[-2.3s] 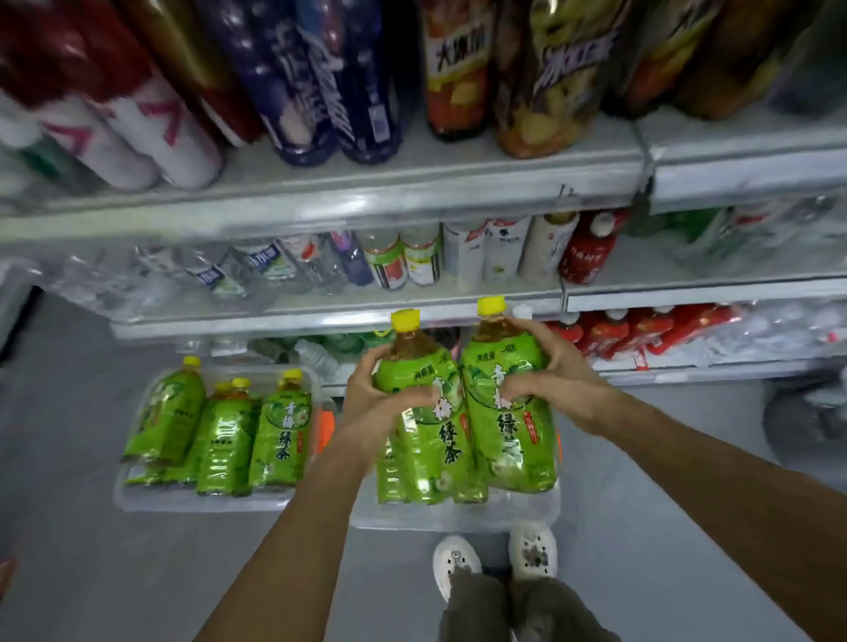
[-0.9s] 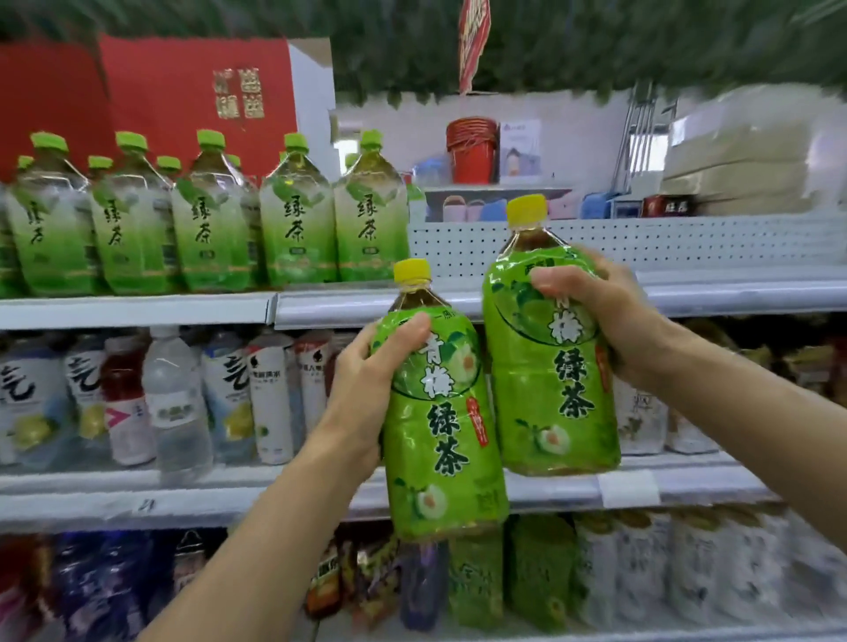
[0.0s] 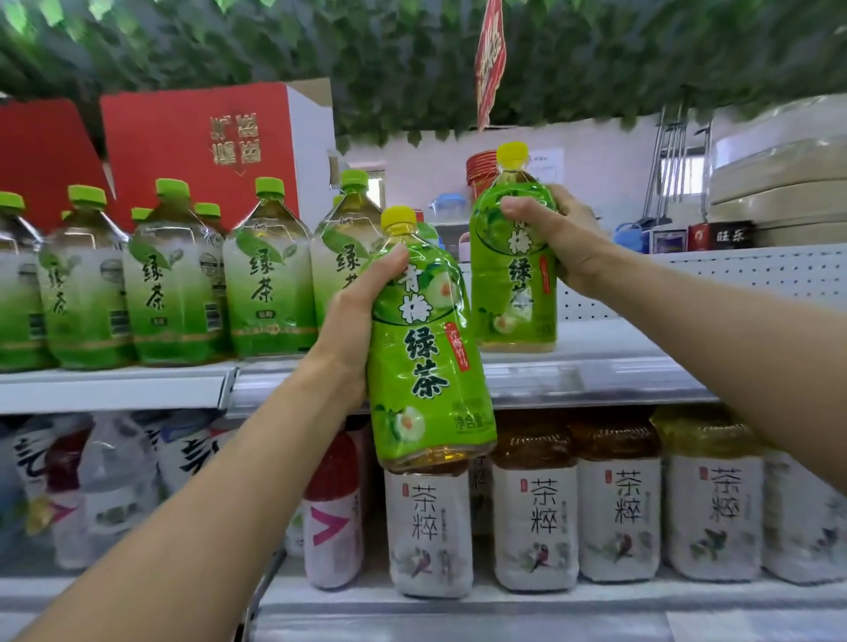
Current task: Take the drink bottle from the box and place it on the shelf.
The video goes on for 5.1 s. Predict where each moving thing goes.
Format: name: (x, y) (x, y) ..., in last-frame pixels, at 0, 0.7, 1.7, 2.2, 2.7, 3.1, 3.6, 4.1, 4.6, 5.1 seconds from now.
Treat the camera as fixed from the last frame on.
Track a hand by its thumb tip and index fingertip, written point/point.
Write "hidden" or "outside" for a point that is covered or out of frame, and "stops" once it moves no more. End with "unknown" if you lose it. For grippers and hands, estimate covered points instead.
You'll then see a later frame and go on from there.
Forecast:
yellow-capped green plum tea bottle: (512, 255) (484, 259) (483, 263) (483, 265) (483, 265) (479, 263) (485, 263) (480, 270) stops
yellow-capped green plum tea bottle: (421, 348) (430, 348) (506, 255) (586, 223) (580, 255) (548, 260) stops
left hand: (414, 256)/(443, 277) (419, 252)/(446, 275) (513, 171)/(475, 174) (479, 258)/(433, 233) (497, 293)/(489, 295) (489, 323)/(453, 287) (497, 293)/(459, 257) (441, 561)/(408, 485) outside outside
right hand: (494, 209)/(511, 193) (469, 306)/(488, 293) (484, 330)/(490, 265) (554, 273)/(594, 221) (553, 283)/(568, 264) (530, 282)/(556, 264) (543, 296)/(563, 280) (502, 533)/(504, 456) outside outside

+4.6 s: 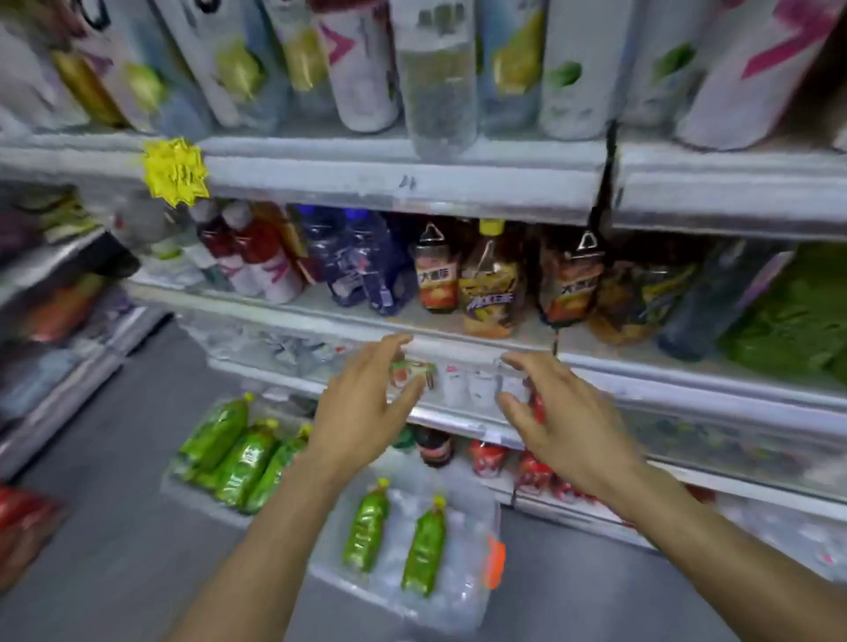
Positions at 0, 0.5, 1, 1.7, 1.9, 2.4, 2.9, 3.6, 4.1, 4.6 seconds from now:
yellow-capped green plum tea bottle: (425, 548) (425, 548) (425, 545) (435, 547) (436, 540) (435, 510) (569, 506) hidden hidden hidden
yellow-capped green plum tea bottle: (367, 528) (367, 528) (373, 513) (378, 526) (381, 523) (379, 486) (435, 479) hidden hidden hidden
left hand: (422, 378)/(410, 336) (377, 513)/(369, 506) (386, 542)/(356, 505) (393, 533)/(364, 499) (396, 533)/(373, 500) (389, 473)/(389, 454) (466, 455)/(442, 395) unknown
right hand: (498, 391)/(501, 353) (429, 541)/(438, 527) (403, 542)/(450, 538) (417, 547)/(450, 538) (414, 541)/(447, 530) (414, 501)/(436, 481) (548, 490)/(559, 428) unknown

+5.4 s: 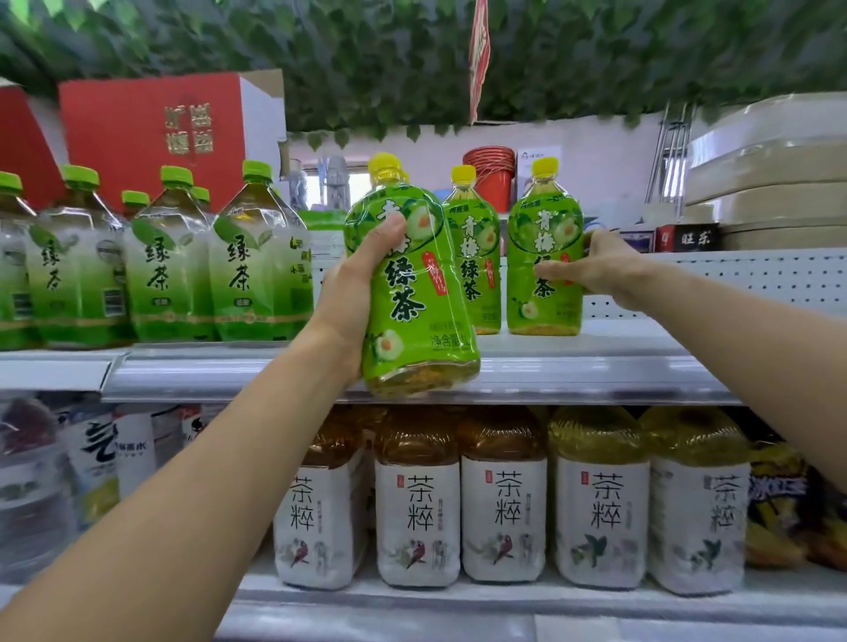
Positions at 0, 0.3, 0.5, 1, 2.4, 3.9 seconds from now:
yellow-capped green plum tea bottle: (544, 254) (537, 254) (539, 254) (590, 208) (590, 208) hidden
yellow-capped green plum tea bottle: (408, 282) (411, 283) (411, 285) (490, 215) (610, 255) hidden
left hand: (408, 225)/(431, 249) (411, 228)/(437, 252) (411, 229)/(439, 249) (525, 178)/(475, 156) (456, 303)/(359, 258) outside
right hand: (528, 270)/(550, 252) (532, 272)/(537, 260) (530, 275)/(534, 261) (472, 291)/(484, 236) (585, 284)/(623, 266) outside

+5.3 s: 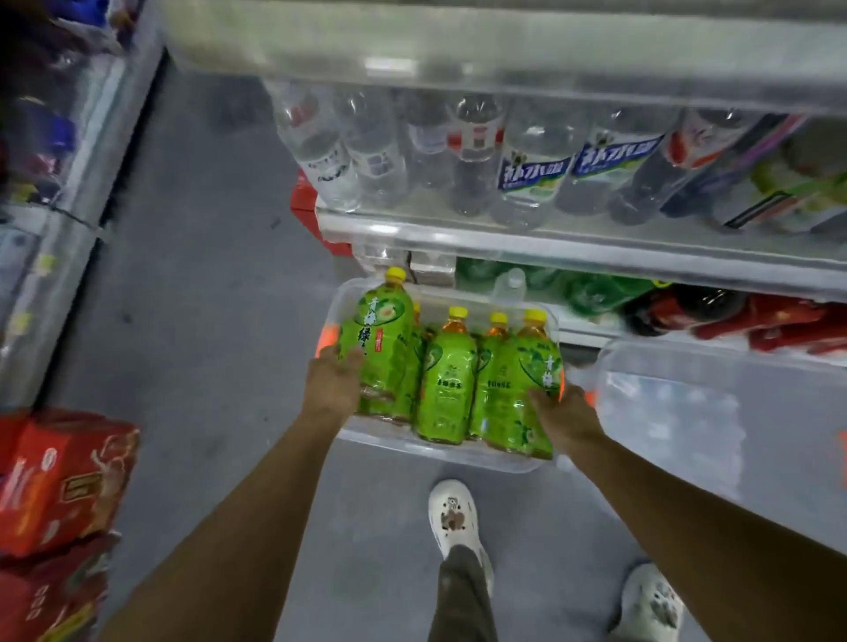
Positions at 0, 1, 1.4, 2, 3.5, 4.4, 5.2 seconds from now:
yellow-capped green plum tea bottle: (525, 388) (509, 385) (635, 436) hidden hidden hidden hidden
yellow-capped green plum tea bottle: (379, 338) (411, 338) (519, 407) hidden hidden hidden hidden
left hand: (361, 345)/(340, 345) (445, 349)/(387, 353) (561, 418)/(446, 396) unknown
right hand: (526, 390)/(550, 400) (478, 374)/(514, 390) (608, 451)/(606, 422) unknown

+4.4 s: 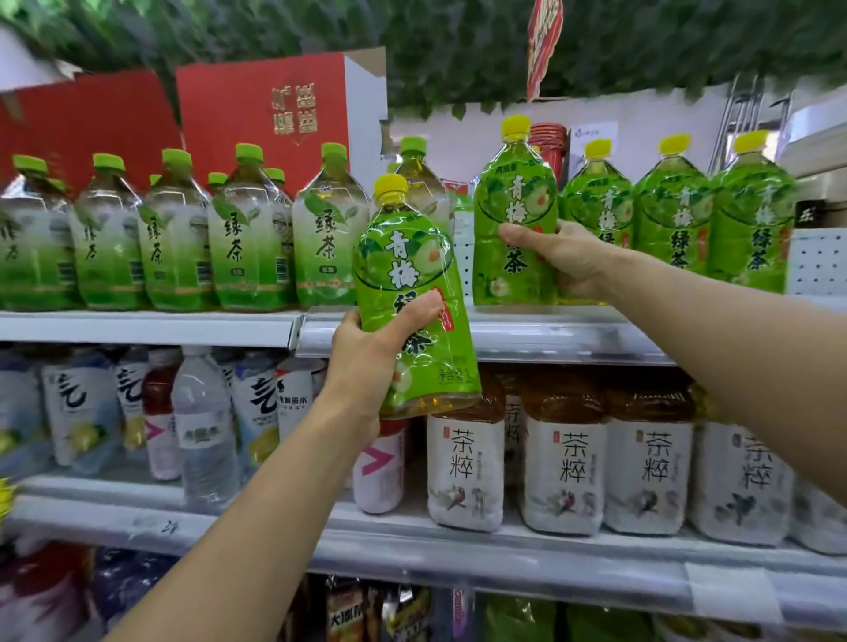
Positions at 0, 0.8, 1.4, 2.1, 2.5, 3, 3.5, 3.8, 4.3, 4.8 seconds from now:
yellow-capped green plum tea bottle: (515, 218) (530, 216) (522, 220) (534, 217) (524, 213) stops
yellow-capped green plum tea bottle: (413, 302) (671, 154) (628, 217) (620, 214) stops
left hand: (453, 288)/(404, 300) (571, 200)/(508, 171) (570, 264)/(474, 207) (582, 262)/(482, 205) (502, 350)/(436, 286) outside outside outside outside outside
right hand: (492, 226)/(518, 230) (650, 131)/(642, 138) (620, 192)/(639, 187) (594, 256)/(654, 215) (551, 355)/(576, 275) outside/(120, 632) outside outside outside outside

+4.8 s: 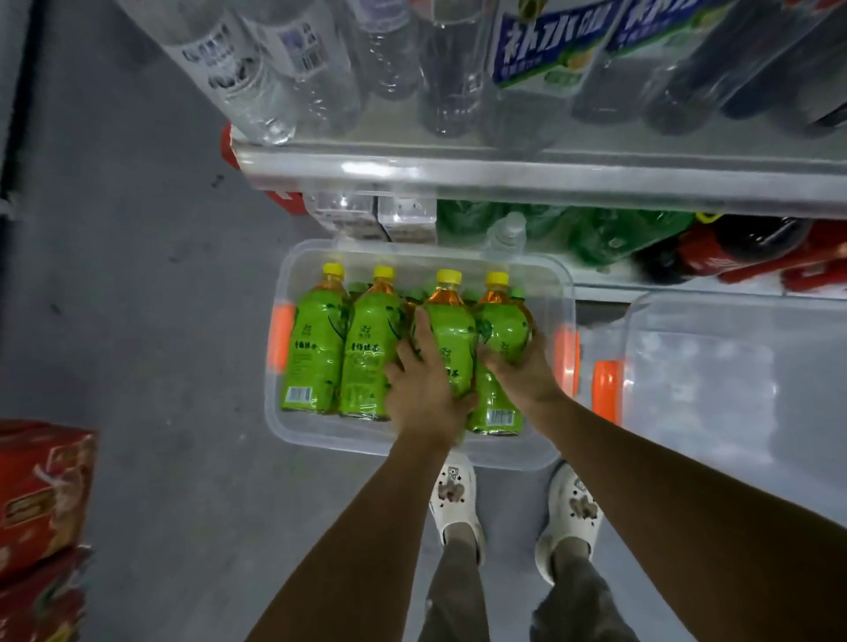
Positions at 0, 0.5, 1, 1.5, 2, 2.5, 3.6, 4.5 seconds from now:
yellow-capped green plum tea bottle: (499, 357) (517, 370) outside hidden hidden hidden hidden hidden
yellow-capped green plum tea bottle: (446, 347) (434, 369) (594, 464) hidden hidden hidden hidden hidden
left hand: (478, 393)/(412, 311) (456, 385)/(390, 312) unknown
right hand: (470, 353)/(509, 327) (489, 385)/(521, 343) outside/(814, 318) unknown

